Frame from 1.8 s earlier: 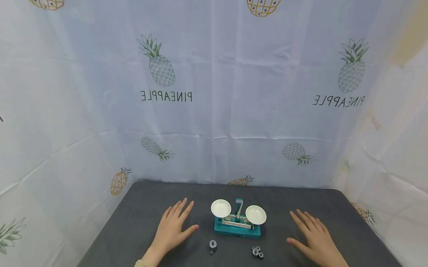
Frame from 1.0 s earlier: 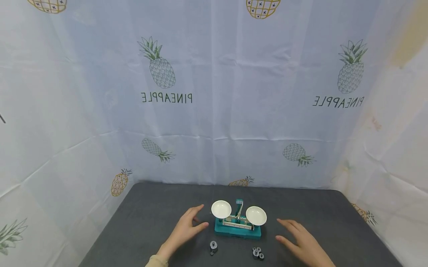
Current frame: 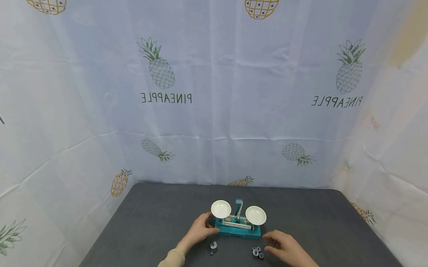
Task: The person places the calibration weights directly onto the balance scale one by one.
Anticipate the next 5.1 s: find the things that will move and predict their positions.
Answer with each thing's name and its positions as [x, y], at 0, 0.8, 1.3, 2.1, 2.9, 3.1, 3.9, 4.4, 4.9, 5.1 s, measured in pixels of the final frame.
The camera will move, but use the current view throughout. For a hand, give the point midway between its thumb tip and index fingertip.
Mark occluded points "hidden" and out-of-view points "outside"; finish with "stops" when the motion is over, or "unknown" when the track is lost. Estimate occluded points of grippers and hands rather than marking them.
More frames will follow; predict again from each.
small steel calibration weight: [261, 256] [261, 254] [261, 254] [262, 256] [265, 242] [266, 233] [257, 214] [253, 212] stops
right hand: [265, 249] [262, 260] [262, 262] [263, 265] [265, 248] [266, 239] [258, 218] [252, 217] stops

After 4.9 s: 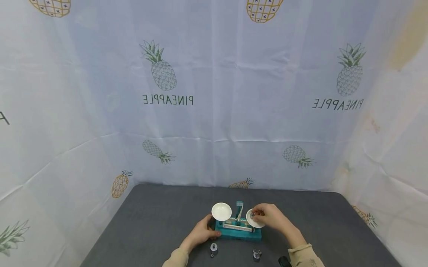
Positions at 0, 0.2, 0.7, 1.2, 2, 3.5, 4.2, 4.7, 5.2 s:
small steel calibration weight: [259, 252] [259, 252] [259, 252] [259, 252] [259, 252] [261, 243] [263, 221] [258, 215] [257, 214]
right hand: [252, 219] [254, 218] [258, 220] [261, 229] [261, 252] [261, 249] [263, 226] [258, 219] [257, 218]

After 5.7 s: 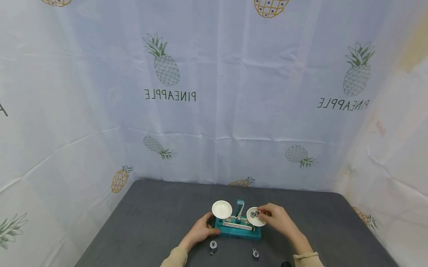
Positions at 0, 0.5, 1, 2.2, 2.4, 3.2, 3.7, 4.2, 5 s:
medium steel calibration weight: [255, 254] [255, 254] [255, 254] [255, 254] [255, 254] [255, 253] [257, 246] [260, 228] [256, 217]
right hand: [258, 217] [264, 222] [265, 233] [258, 257] [257, 258] [256, 261] [259, 252] [261, 234] [255, 222]

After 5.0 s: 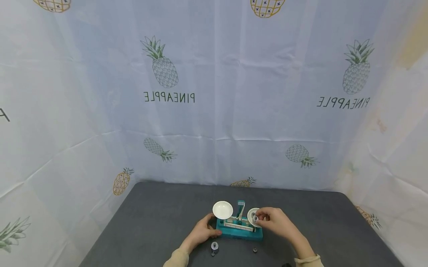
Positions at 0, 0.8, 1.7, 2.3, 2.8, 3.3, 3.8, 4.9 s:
tiny steel calibration weight: [255, 251] [255, 251] [255, 251] [255, 251] [255, 251] [254, 249] [254, 249] [260, 219]
right hand: [255, 223] [256, 224] [261, 231] [256, 247] [256, 253] [255, 255] [255, 255] [261, 223]

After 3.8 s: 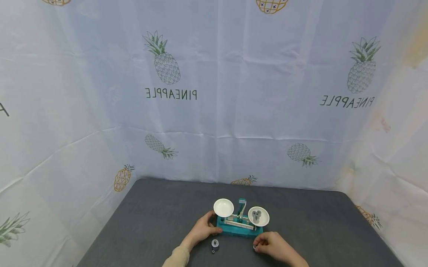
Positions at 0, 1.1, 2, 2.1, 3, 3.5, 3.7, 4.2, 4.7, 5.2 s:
tiny steel calibration weight: [255, 247] [261, 218] stops
right hand: [255, 253] [262, 222] [261, 223] [261, 222] [268, 215] [265, 227] [263, 228] [262, 230] stops

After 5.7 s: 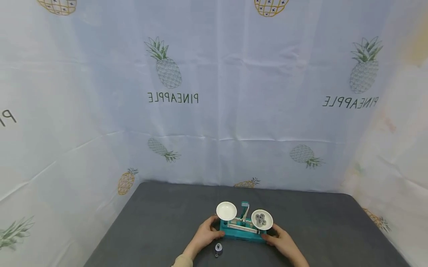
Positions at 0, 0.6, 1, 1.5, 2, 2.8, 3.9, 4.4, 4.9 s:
large steel calibration weight: [219, 248] [219, 248] [219, 247] [218, 247] [218, 247] [217, 244] [219, 217] [223, 204] [226, 206]
left hand: [223, 229] [221, 238] [219, 245] [219, 252] [219, 255] [218, 251] [220, 221] [224, 208] [226, 209]

